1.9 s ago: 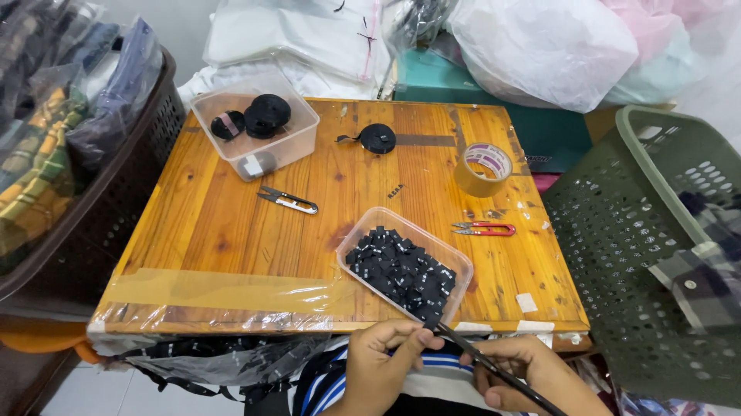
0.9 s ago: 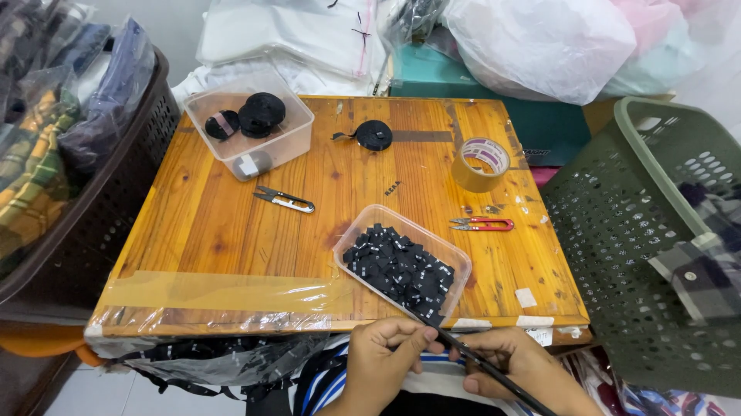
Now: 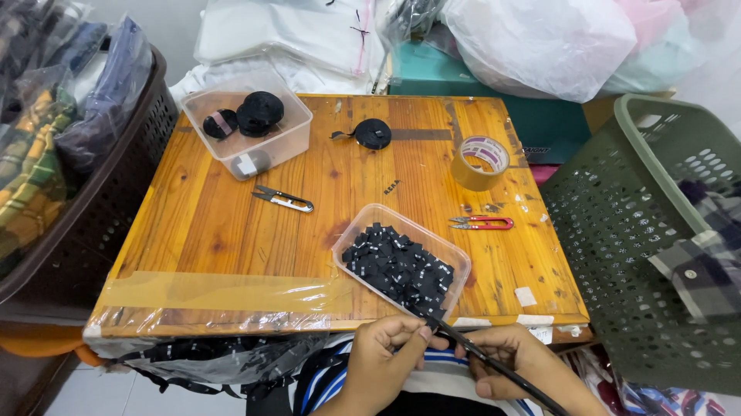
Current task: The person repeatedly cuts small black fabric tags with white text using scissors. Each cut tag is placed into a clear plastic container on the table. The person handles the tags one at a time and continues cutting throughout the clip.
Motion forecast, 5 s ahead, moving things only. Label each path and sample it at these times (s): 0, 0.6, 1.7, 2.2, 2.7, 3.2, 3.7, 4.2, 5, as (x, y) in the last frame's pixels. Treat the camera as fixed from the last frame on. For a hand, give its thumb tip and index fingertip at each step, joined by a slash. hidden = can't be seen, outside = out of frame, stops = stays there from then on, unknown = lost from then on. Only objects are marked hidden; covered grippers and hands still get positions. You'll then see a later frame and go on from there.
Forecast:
large black scissors: (486, 359) (485, 360) (501, 325) (503, 322) (512, 368) (493, 357) (486, 355) (486, 358) (492, 323)
black fabric tag strip: (432, 325) (435, 328) (435, 338) (447, 341) (431, 318) (432, 321) (433, 325) (436, 328) (444, 342)
left hand: (429, 328)/(435, 336) (433, 332)/(440, 342) (436, 341)/(441, 347) (448, 349)/(448, 346) (428, 329)/(426, 327) (431, 331)/(431, 327) (432, 333)/(433, 330) (435, 333)/(437, 339) (444, 352)/(432, 317)
right hand: (469, 389)/(454, 358) (462, 376)/(451, 363) (467, 353)/(474, 310) (467, 335)/(480, 311) (498, 380)/(492, 338) (469, 373)/(444, 342) (464, 374)/(444, 346) (463, 376)/(450, 354) (460, 348)/(463, 304)

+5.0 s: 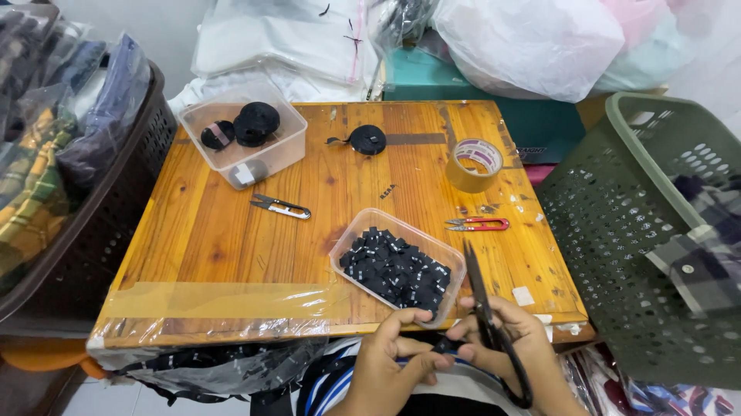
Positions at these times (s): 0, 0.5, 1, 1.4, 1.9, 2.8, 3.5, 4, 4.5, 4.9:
large black scissors: (490, 325) (499, 314) (500, 369) (498, 363) (492, 362) (485, 355) (485, 361) (484, 360) (498, 322) (476, 329)
black fabric tag strip: (442, 346) (449, 341) (426, 324) (410, 314) (427, 324) (428, 324) (430, 325) (427, 323) (445, 341) (439, 343)
left hand: (443, 355)/(430, 321) (447, 351)/(446, 347) (424, 333)/(424, 330) (409, 324)/(408, 322) (426, 333)/(428, 331) (426, 334)/(429, 329) (427, 332)/(432, 331) (426, 331)/(430, 332) (436, 350)/(434, 341) (441, 354)/(437, 347)
right hand: (459, 351)/(460, 307) (467, 331)/(472, 300) (487, 392)/(471, 359) (479, 390)/(464, 368) (467, 377)/(455, 365) (475, 371)/(461, 369) (464, 375)/(458, 370) (464, 376)/(458, 371) (467, 354)/(468, 311) (447, 348)/(454, 305)

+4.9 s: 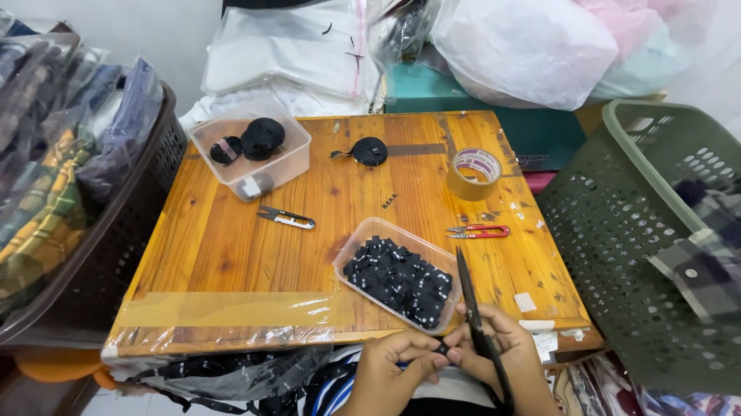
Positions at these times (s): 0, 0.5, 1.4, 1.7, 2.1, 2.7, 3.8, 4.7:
large black scissors: (479, 334) (505, 329) (496, 377) (484, 366) (483, 365) (485, 363) (505, 321) (497, 375)
black fabric tag strip: (442, 348) (454, 352) (428, 328) (427, 324) (425, 322) (425, 323) (454, 347) (429, 329)
left hand: (444, 358)/(440, 352) (449, 359)/(446, 357) (423, 336)/(426, 335) (424, 331)/(425, 332) (422, 329)/(427, 331) (420, 327)/(424, 328) (446, 358)/(449, 358) (428, 336)/(430, 336)
right hand: (451, 354)/(456, 311) (471, 346)/(483, 307) (491, 409)/(469, 372) (475, 386)/(458, 369) (470, 382)/(457, 368) (466, 378)/(462, 374) (470, 343)/(480, 307) (492, 391)/(469, 383)

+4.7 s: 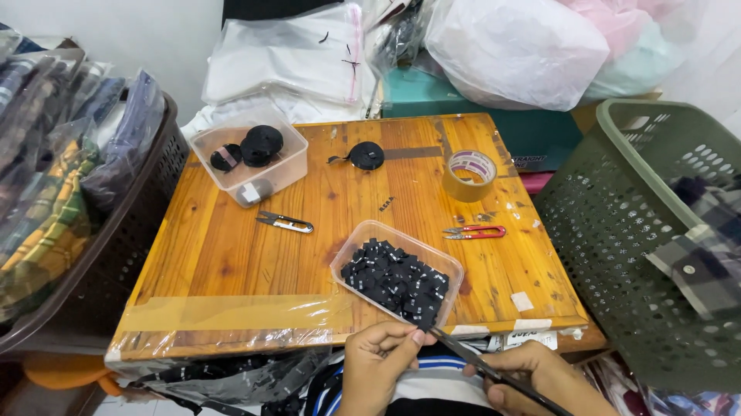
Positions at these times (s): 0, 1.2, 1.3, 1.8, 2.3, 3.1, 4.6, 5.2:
large black scissors: (492, 372) (487, 345) (488, 333) (487, 316) (499, 357) (485, 370) (498, 323) (492, 370)
black fabric tag strip: (424, 327) (419, 331) (431, 338) (442, 342) (420, 328) (421, 328) (450, 348) (418, 324)
left hand: (422, 334)/(424, 334) (420, 333)/(420, 335) (428, 342)/(428, 341) (440, 352)/(439, 350) (419, 337)/(421, 335) (422, 336)/(424, 335) (440, 357)/(441, 355) (414, 334)/(416, 331)
right hand: (487, 388)/(465, 381) (469, 364)/(460, 338) (462, 359)/(461, 317) (455, 337)/(463, 300) (503, 400)/(468, 350) (476, 385)/(460, 377) (466, 346)/(471, 304) (494, 396)/(469, 373)

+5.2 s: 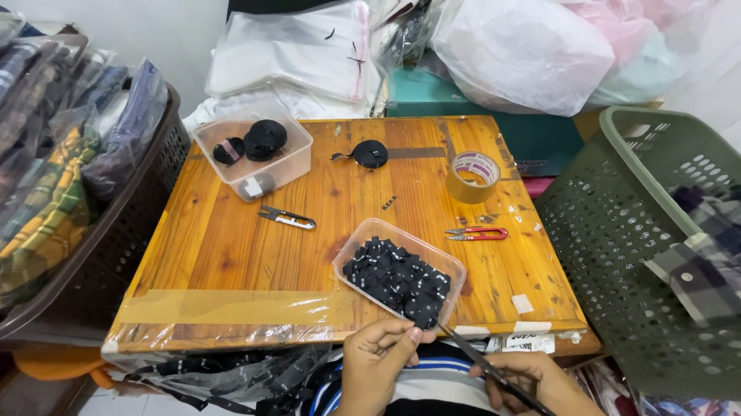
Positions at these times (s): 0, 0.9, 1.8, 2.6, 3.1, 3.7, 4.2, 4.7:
large black scissors: (492, 371) (476, 370) (476, 339) (522, 372) (496, 379) (480, 370) (496, 342) (499, 327)
black fabric tag strip: (421, 324) (427, 329) (437, 346) (431, 328) (434, 329) (430, 330) (444, 352) (453, 353)
left hand: (418, 333)/(419, 330) (426, 335)/(429, 335) (440, 355)/(432, 340) (428, 344)/(426, 340) (431, 343)/(433, 340) (431, 339)/(432, 340) (444, 360)/(437, 347) (453, 364)/(450, 360)
right hand: (495, 397)/(469, 374) (467, 395)/(463, 382) (445, 362)/(449, 320) (513, 405)/(482, 358) (484, 396)/(470, 376) (468, 393)/(461, 380) (471, 372)/(468, 327) (466, 345)/(473, 312)

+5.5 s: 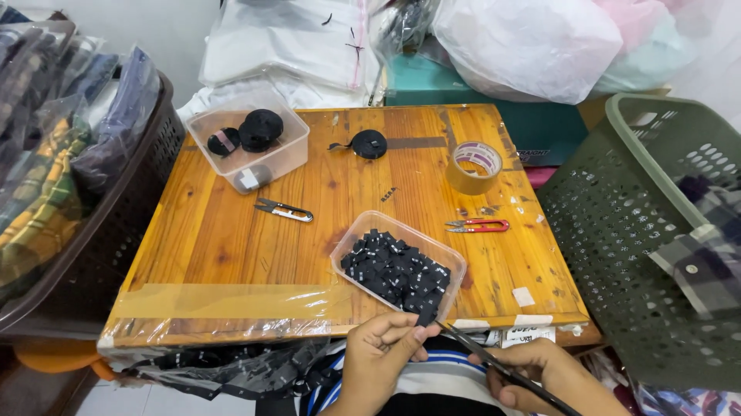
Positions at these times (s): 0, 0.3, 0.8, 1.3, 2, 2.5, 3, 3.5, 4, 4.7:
large black scissors: (502, 369) (498, 367) (490, 364) (490, 358) (500, 323) (523, 359) (482, 375) (548, 335) (481, 357) (465, 359)
black fabric tag strip: (425, 319) (428, 321) (428, 320) (427, 316) (450, 346) (425, 322) (386, 324) (391, 328) (399, 311) (406, 309)
left hand: (422, 330)/(420, 322) (426, 334)/(424, 321) (426, 334)/(422, 321) (425, 328)/(422, 316) (448, 356)/(441, 345) (422, 329)/(424, 328) (400, 315)/(403, 314) (408, 320)/(410, 321) (397, 317)/(399, 317) (408, 316)/(415, 319)
right hand: (494, 392)/(471, 363) (483, 392)/(463, 366) (474, 380)/(463, 373) (471, 372)/(468, 367) (465, 341)/(477, 308) (500, 384)/(507, 318) (486, 377)/(480, 360) (541, 347)/(497, 316) (497, 391)/(481, 353) (484, 399)/(463, 356)

